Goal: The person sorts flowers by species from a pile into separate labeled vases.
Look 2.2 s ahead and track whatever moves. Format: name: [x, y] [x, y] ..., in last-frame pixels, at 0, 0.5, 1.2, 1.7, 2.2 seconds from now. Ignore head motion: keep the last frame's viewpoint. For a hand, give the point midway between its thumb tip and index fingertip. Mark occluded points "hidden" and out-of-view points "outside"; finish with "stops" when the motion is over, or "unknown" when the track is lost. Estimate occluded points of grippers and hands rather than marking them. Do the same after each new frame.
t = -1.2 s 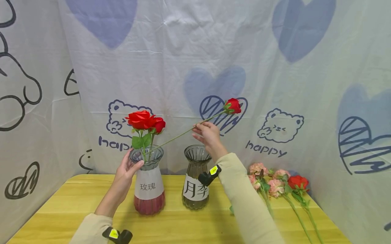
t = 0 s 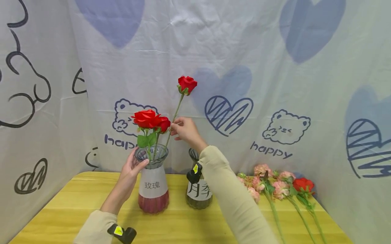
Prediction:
small red rose: [186, 87] [184, 93] [175, 118] stops
right hand: [171, 125] [170, 130] [184, 137] [212, 133] [246, 144]

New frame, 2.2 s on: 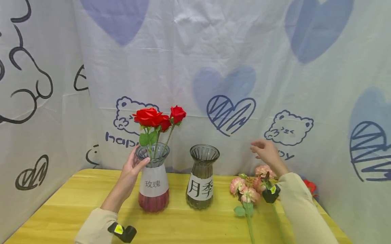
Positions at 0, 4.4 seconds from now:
large red rose with leaves: [310, 188] [317, 161]
right hand: [248, 144] [297, 178]

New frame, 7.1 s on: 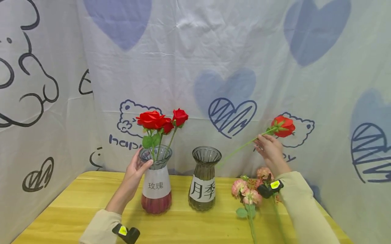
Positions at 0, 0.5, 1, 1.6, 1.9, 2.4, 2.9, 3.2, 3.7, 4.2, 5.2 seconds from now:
large red rose with leaves: [280, 127] [271, 123] [262, 124] [246, 126] [240, 123] [232, 120] [221, 109] [207, 98] [191, 99] [189, 113] [181, 133]
right hand: [255, 135] [243, 128] [232, 127] [217, 128] [210, 126] [203, 127] [193, 125] [185, 125] [175, 130] [172, 136] [196, 140]

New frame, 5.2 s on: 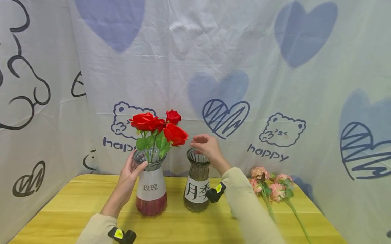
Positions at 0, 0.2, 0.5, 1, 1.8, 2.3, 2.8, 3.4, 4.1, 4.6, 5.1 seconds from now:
right hand: [191, 141] [198, 140] [208, 141] [222, 150] [237, 163] [246, 166] [249, 174] [246, 184] [243, 195] [243, 205] [243, 211]

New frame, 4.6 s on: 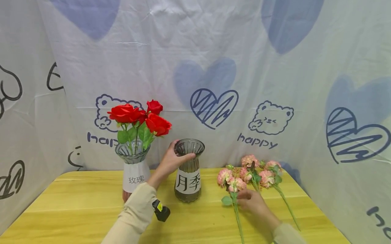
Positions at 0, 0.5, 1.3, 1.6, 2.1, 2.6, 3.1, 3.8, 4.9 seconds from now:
pink flower sprig: [233, 185] [233, 185] [235, 184] [242, 173] [256, 159] [256, 152] [263, 138] [261, 122] [230, 108]
right hand: [234, 194] [234, 201] [234, 204] [234, 193] [241, 172] [240, 163] [242, 149] [236, 130] [210, 128]

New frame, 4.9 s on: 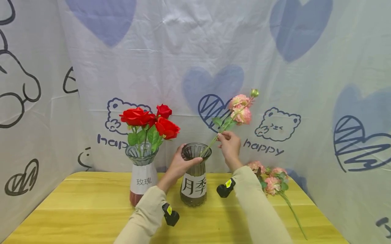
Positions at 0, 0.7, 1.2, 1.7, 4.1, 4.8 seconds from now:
pink flower sprig: [237, 113] [208, 113] [199, 133] [195, 139] stops
right hand: [217, 133] [200, 139] [203, 142] [215, 141] [264, 193] unknown

